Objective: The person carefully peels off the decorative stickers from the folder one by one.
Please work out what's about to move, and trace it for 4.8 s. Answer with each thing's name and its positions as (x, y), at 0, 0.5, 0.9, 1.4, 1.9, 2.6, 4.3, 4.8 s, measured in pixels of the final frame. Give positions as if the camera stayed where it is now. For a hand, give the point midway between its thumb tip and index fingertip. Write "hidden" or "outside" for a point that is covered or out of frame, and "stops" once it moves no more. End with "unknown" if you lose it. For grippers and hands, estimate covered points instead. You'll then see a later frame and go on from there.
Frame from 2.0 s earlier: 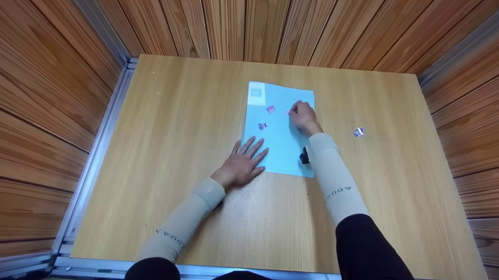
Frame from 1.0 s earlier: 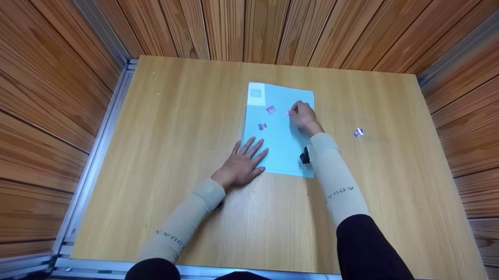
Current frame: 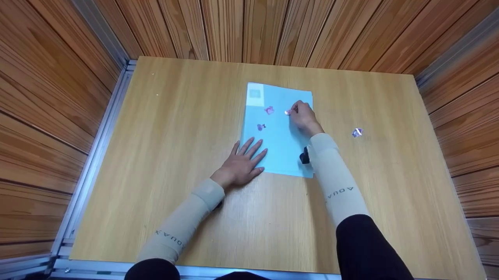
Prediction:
small pink sticker: (287, 113) (288, 114) (292, 120) (305, 128) (328, 131) (352, 141) hidden (358, 145)
right hand: (295, 112) (295, 113) (299, 118) (312, 126) (336, 131) (359, 141) unknown

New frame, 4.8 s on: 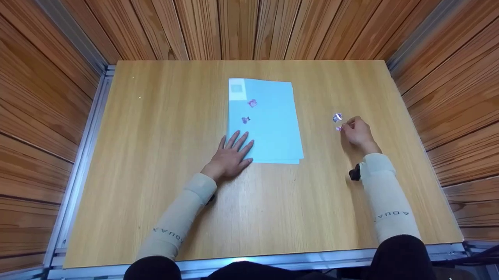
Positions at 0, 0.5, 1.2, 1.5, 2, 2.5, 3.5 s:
right hand: (349, 124) (347, 116) (322, 109) (309, 107) (294, 110) (282, 112) unknown

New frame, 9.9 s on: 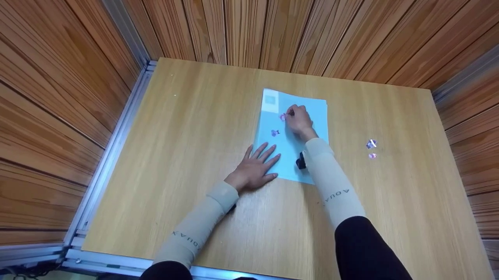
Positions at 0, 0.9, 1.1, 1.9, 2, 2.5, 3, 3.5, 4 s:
larger pink-purple sticker: (283, 117) (283, 117) (284, 117) (283, 118) (283, 118) (284, 117) (284, 117) (285, 117) (294, 123)
right hand: (290, 115) (290, 116) (291, 116) (292, 116) (292, 116) (293, 116) (293, 115) (294, 115) (302, 121)

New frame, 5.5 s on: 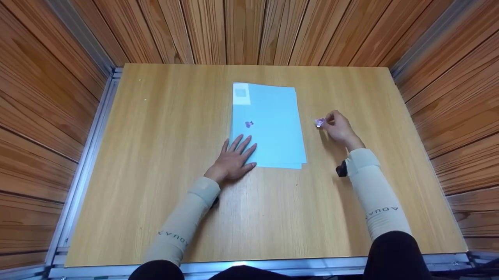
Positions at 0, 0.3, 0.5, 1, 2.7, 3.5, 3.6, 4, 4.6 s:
right hand: (327, 122) (328, 122) (328, 122) (327, 122) (324, 120) (303, 118) (300, 118) (285, 120) (271, 123)

